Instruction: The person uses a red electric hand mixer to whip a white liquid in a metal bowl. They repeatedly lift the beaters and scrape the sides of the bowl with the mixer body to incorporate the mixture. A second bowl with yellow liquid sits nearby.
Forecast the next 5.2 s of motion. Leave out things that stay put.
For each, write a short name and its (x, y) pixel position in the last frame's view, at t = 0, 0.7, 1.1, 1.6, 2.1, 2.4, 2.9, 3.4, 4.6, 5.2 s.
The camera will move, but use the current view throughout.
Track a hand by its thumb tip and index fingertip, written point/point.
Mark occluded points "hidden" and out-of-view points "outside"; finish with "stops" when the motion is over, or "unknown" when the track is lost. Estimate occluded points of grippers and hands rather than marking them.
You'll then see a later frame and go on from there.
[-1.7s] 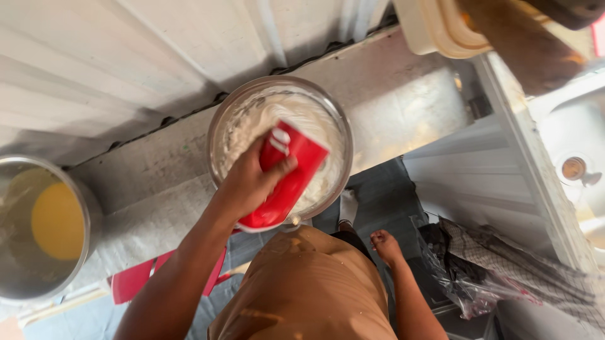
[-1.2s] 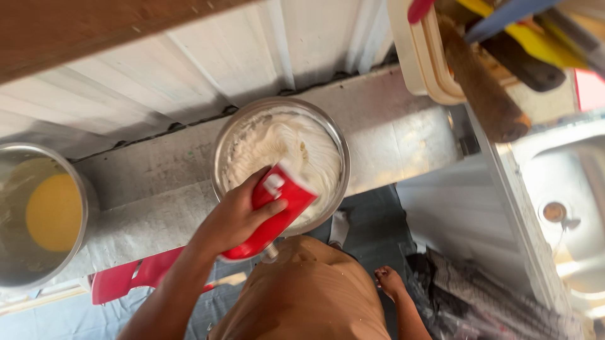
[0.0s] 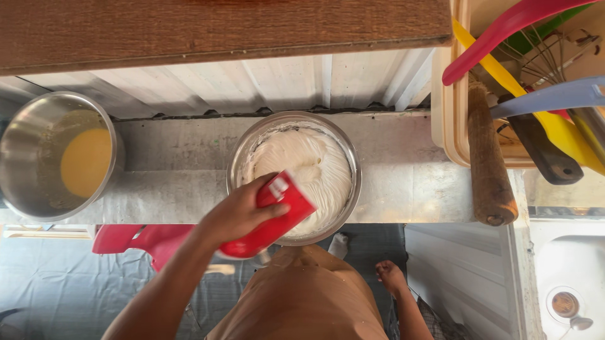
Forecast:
red electric hand mixer: (268, 216) (260, 213) (278, 168) (253, 181) (287, 201) (296, 172) (258, 184) (262, 203) (243, 195) (265, 182)
left hand: (288, 207)/(277, 174) (282, 209)/(277, 174) (298, 168)/(290, 136) (276, 180)/(262, 144) (307, 186)/(294, 161) (307, 156)/(290, 139) (278, 169)/(265, 149) (287, 202)/(280, 165) (265, 184)/(259, 162) (282, 177)/(280, 147)
right hand: (367, 253)/(367, 256) (360, 271)/(361, 274) (346, 262)/(347, 264) (354, 269)/(353, 272) (368, 247)/(366, 249) (379, 267)/(379, 270) (370, 251)/(369, 254) (368, 280)/(368, 282) (370, 260)/(369, 263) (350, 277)/(352, 280)

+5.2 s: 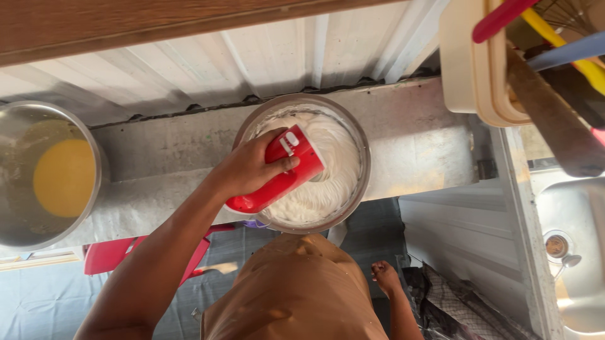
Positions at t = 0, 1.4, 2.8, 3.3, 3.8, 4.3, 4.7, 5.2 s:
red electric hand mixer: (278, 170) (263, 195) (302, 158) (250, 187) (308, 164) (245, 188) (307, 168) (258, 189)
left hand: (297, 162)/(287, 131) (287, 185)/(279, 154) (321, 149)/(303, 125) (276, 190)/(266, 150) (332, 167)/(322, 127) (273, 184)/(257, 147) (332, 165)/(308, 130) (286, 178)/(261, 147)
right hand: (364, 253)/(365, 255) (358, 246)/(358, 250) (375, 248)/(375, 250) (354, 247)/(353, 249) (359, 267)/(358, 270) (371, 241)/(369, 244) (379, 229)/(377, 232) (387, 230)/(386, 233)

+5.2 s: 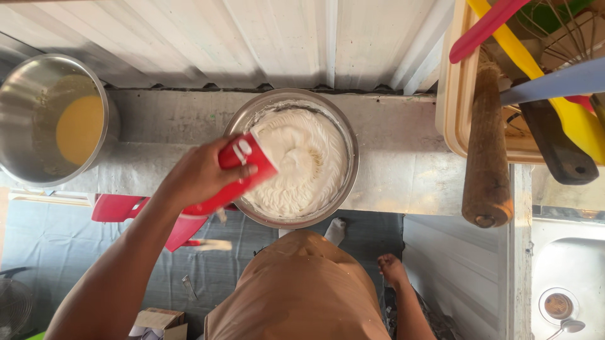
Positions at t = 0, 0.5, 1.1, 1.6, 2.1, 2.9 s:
red electric hand mixer: (230, 176) (288, 152) (220, 183) (287, 135) (230, 145) (262, 154)
left hand: (257, 171)/(245, 136) (308, 143)/(292, 118) (244, 182)/(243, 146) (309, 139)/(309, 106) (249, 141)/(249, 112) (283, 150)/(267, 116)
right hand: (370, 245)/(369, 249) (365, 237)/(364, 238) (346, 247)/(346, 251) (331, 279)/(330, 281) (337, 266)/(335, 269) (375, 259)/(375, 261)

